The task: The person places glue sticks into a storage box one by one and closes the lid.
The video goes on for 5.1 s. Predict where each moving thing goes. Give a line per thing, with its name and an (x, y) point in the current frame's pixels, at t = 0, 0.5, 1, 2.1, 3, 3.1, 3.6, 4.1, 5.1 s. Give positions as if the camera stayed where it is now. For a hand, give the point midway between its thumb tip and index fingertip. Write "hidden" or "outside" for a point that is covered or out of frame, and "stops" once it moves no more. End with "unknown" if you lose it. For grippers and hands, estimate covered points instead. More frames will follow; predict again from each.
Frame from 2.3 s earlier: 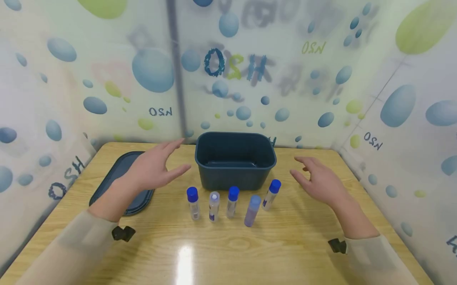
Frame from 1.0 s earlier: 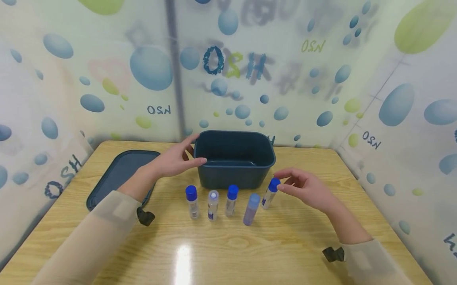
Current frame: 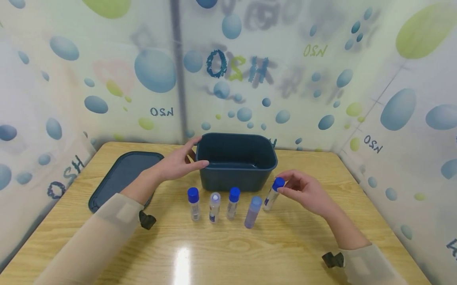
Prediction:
clear glue stick with dark blue cap: (274, 193) (282, 180) (285, 164) (260, 140) (234, 144) (231, 145) (223, 148) (220, 152) (216, 154)
right hand: (274, 186) (284, 171) (286, 152) (261, 126) (232, 133) (229, 133) (220, 136) (216, 142) (211, 145)

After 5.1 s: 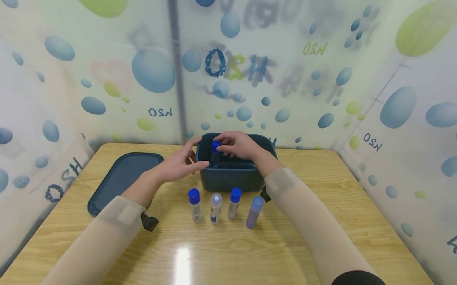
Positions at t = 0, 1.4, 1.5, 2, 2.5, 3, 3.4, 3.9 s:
right hand: (211, 145) (217, 129) (219, 129) (241, 142) (256, 167) (254, 195) (253, 205) (253, 207)

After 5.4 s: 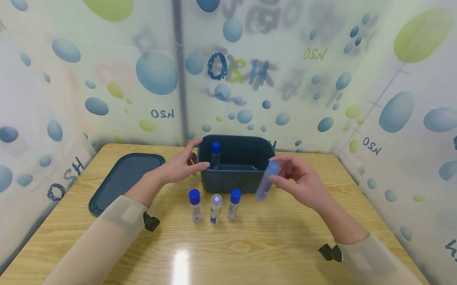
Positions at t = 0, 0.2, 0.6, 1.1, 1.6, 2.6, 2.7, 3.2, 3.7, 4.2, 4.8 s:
purple glue stick with light blue cap: (268, 180) (266, 173) (264, 158) (257, 142) (246, 142) (230, 149) (230, 151) (231, 155) stops
right hand: (269, 171) (268, 161) (266, 147) (259, 131) (245, 130) (228, 139) (227, 141) (227, 148) stops

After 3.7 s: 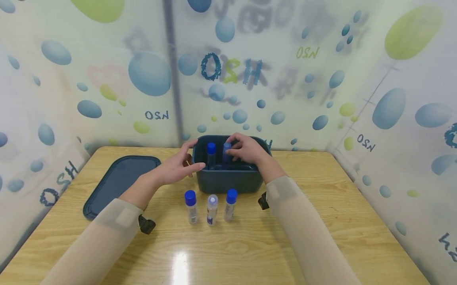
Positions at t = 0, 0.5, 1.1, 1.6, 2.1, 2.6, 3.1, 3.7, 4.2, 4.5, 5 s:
right hand: (223, 148) (221, 148) (221, 146) (221, 144) (223, 132) (224, 143) (226, 173) (228, 195) (228, 197) (228, 198) (232, 195)

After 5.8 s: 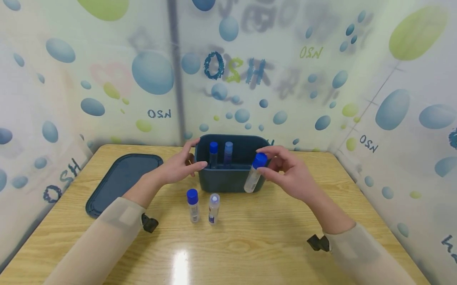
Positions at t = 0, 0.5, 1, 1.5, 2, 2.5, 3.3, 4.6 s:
clear glue stick with dark blue cap: (256, 173) (261, 150) (258, 142) (251, 143) (245, 147) (246, 152) stops
right hand: (255, 163) (264, 139) (258, 131) (249, 133) (244, 136) (243, 143) stops

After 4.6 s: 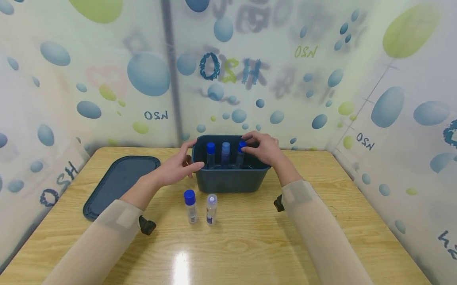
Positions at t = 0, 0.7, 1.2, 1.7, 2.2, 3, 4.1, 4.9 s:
clear glue stick with white cap: (211, 209) (211, 209) (211, 209) (211, 209) (211, 209) (210, 209) (220, 183) (229, 148)
right hand: (239, 143) (240, 139) (236, 138) (222, 174) (210, 198) (205, 205) (216, 176) (227, 138)

